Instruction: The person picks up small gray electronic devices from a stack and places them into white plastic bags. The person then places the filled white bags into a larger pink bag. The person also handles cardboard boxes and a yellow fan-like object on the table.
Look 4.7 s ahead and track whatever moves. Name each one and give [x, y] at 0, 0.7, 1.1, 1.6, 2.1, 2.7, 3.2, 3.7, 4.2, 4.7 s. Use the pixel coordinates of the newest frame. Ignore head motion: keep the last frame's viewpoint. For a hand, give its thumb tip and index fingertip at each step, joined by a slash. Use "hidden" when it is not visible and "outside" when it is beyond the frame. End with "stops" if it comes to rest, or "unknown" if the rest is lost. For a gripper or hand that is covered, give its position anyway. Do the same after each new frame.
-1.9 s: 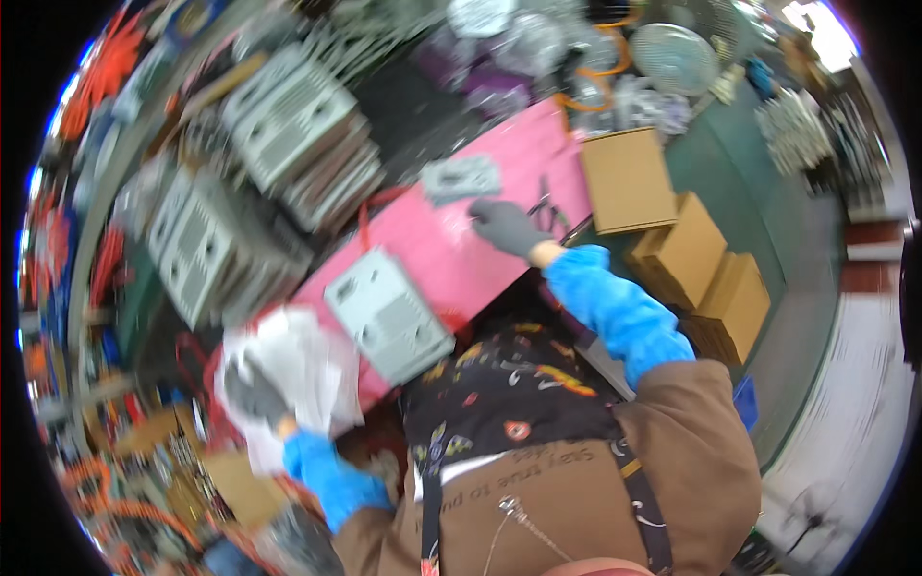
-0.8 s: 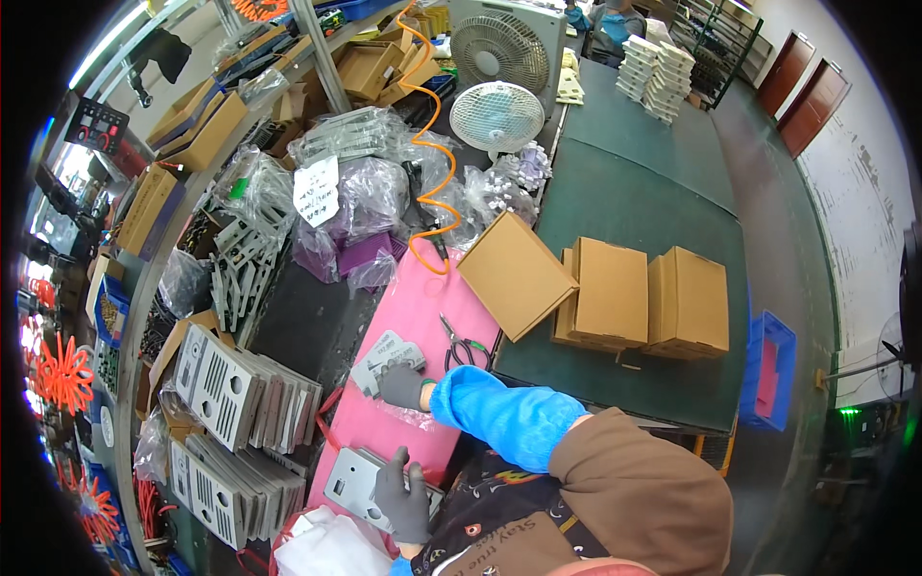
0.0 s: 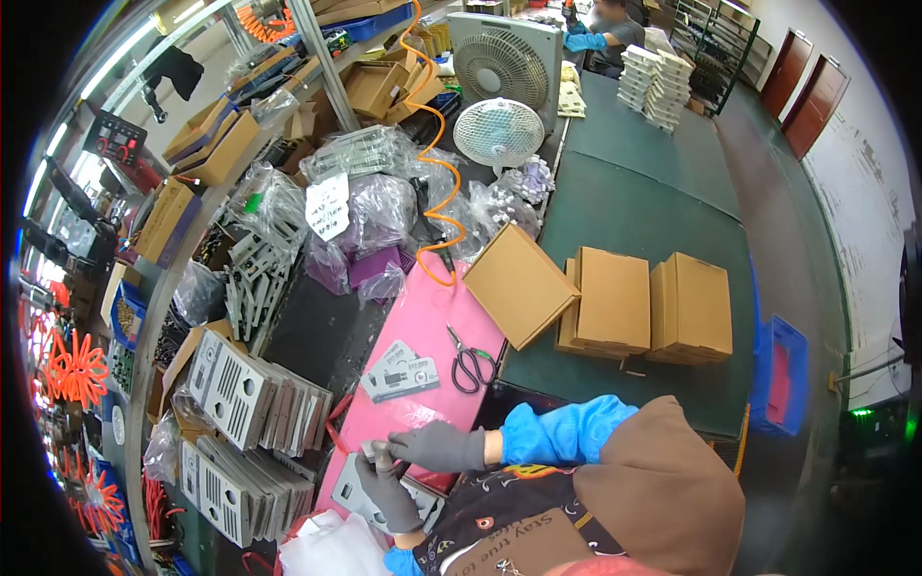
gray printed label sticker: [382, 451] [374, 474] [366, 516] [386, 513] [386, 511] [409, 488] [463, 438] [424, 469] [417, 487] [408, 497]
white sticker backing paper: hidden hidden hidden hidden [374, 515] [380, 514] [338, 525] hidden hidden hidden
left hand: [378, 450]/[379, 443] [381, 477]/[382, 477] [352, 515]/[362, 510] [392, 516]/[389, 511] [370, 531]/[378, 501] [389, 531]/[374, 503] [339, 527]/[330, 514] [309, 566]/[284, 571] [288, 549]/[269, 546] [377, 524]/[382, 527]
right hand: [410, 455]/[385, 446] [403, 481]/[372, 468] [378, 514]/[348, 505] [388, 514]/[371, 493] [397, 507]/[394, 501] [432, 484]/[429, 482] [495, 413]/[472, 407] [443, 445]/[436, 455] [414, 477]/[414, 468] [398, 535]/[398, 534]

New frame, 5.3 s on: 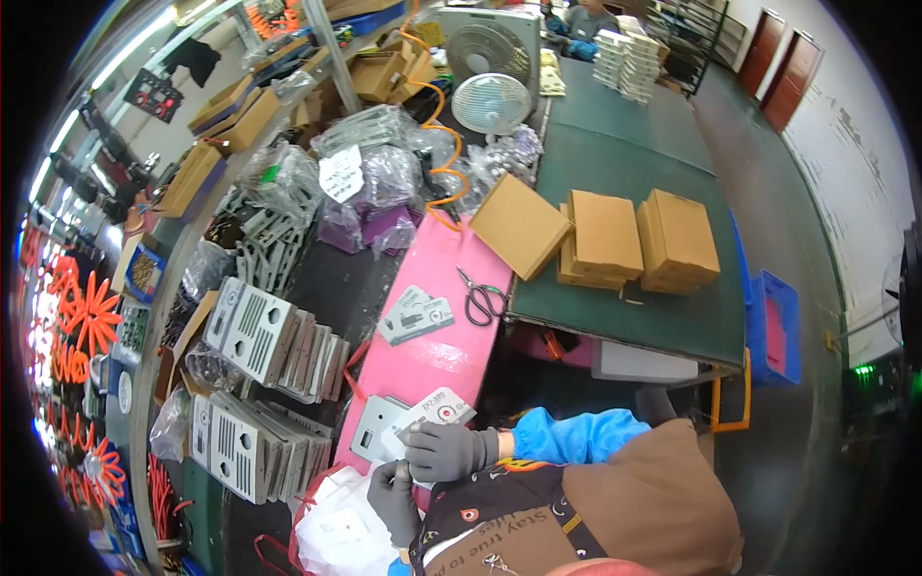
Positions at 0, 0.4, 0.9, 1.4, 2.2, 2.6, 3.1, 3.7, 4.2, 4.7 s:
gray printed label sticker: [435, 413] [431, 418] [381, 436] [428, 420] [397, 445] [395, 445] [401, 438] [387, 425] stops
left hand: [405, 463]/[404, 468] [404, 458]/[403, 458] [371, 468]/[375, 468] [414, 462]/[416, 459] [383, 476]/[390, 470] [378, 477]/[384, 472] [388, 473]/[391, 471] [379, 458]/[386, 456] stops
right hand: [423, 469]/[425, 464] [421, 462]/[416, 457] [421, 444]/[411, 422] [464, 390]/[461, 401] [408, 424]/[414, 420] [414, 424]/[420, 418] [420, 414]/[426, 409] [402, 401]/[411, 395] [399, 397]/[406, 394] [396, 403]/[402, 399]

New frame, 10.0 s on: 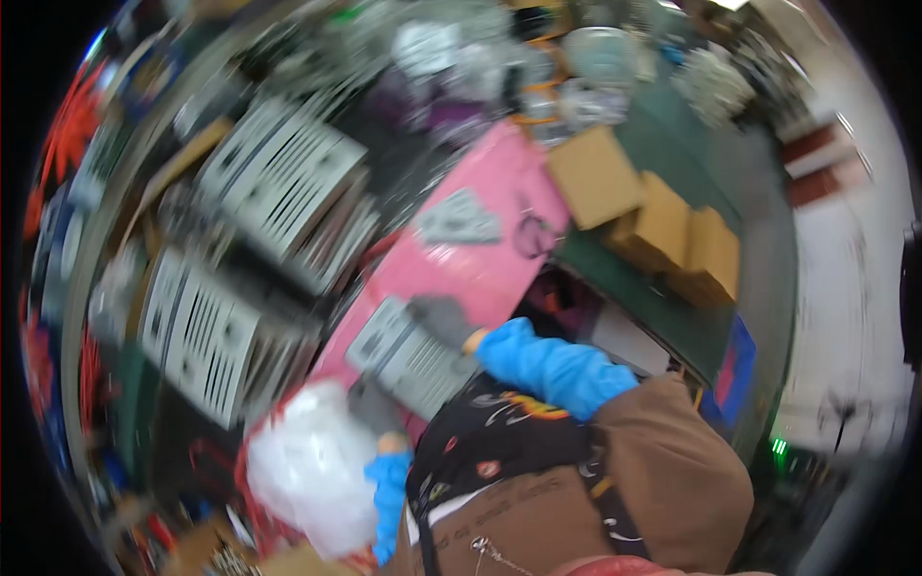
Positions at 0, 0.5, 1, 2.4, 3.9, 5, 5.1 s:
gray printed label sticker: [380, 336] [374, 332] [402, 314] [261, 154] [237, 149] stops
gray vented panel: [412, 360] [410, 357] [431, 351] [308, 201] [275, 178] stops
gray printed label sticker: [461, 226] [461, 226] [461, 226] hidden [446, 231] [460, 257] [469, 272]
left hand: [364, 373]/[370, 378] [357, 367]/[347, 379] [385, 347]/[376, 351] [310, 264]/[291, 264] [447, 282]/[418, 254] [466, 273]/[452, 277] [484, 269]/[465, 272]
right hand: [413, 313]/[413, 310] [399, 310]/[407, 305] [434, 323]/[432, 315] [367, 182]/[353, 179] [459, 255]/[455, 221] [469, 272]/[450, 249] [473, 296]/[451, 271]

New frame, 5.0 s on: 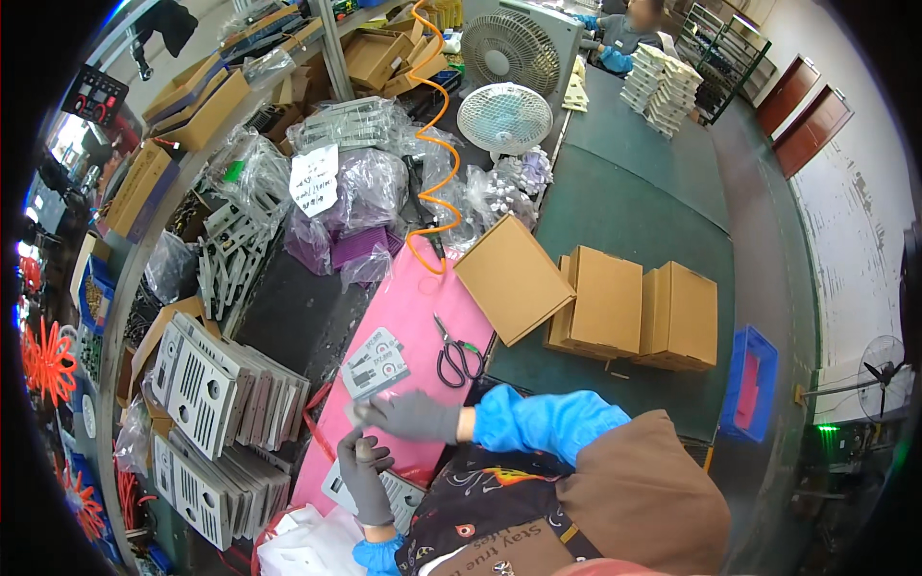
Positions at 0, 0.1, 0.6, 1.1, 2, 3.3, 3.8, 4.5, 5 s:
gray printed label sticker: [367, 413] [367, 436] [369, 457] [361, 499] [351, 525] [398, 516] [380, 480] [385, 505] [335, 497]
white sticker backing paper: hidden hidden hidden hidden [367, 481] [373, 488] [284, 549] hidden hidden
left hand: [362, 440]/[362, 434] [370, 440]/[368, 432] [382, 455]/[372, 451] [369, 495]/[370, 494] [358, 528]/[361, 519] [356, 495]/[348, 496] [280, 563]/[257, 562] [363, 521]/[371, 521] [324, 514]/[334, 514]
right hand: [386, 419]/[361, 404] [392, 441]/[365, 425] [392, 458]/[363, 439] [383, 489]/[352, 480] [362, 509]/[362, 504] [362, 481]/[382, 478] [375, 473]/[389, 462] [405, 529]/[399, 527] [389, 459]/[398, 443]

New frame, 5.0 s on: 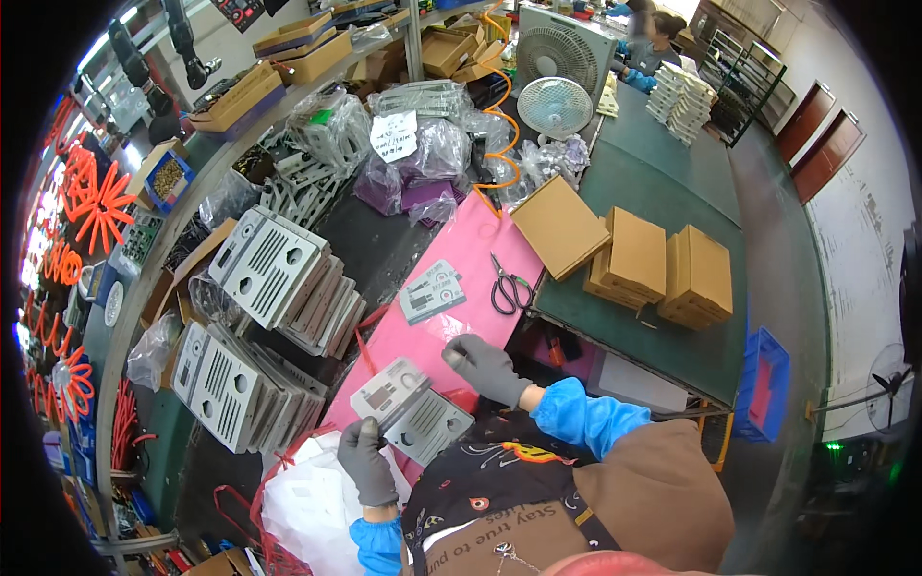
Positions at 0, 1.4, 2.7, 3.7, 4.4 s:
left hand: [367, 421]/[376, 426] [376, 424]/[382, 429] [379, 426]/[384, 431] [375, 426]/[374, 436] [380, 424]/[383, 444]
right hand: [447, 357]/[453, 350] [416, 377]/[425, 374] [419, 379]/[426, 377] [416, 391]/[417, 387] [412, 387]/[422, 379]

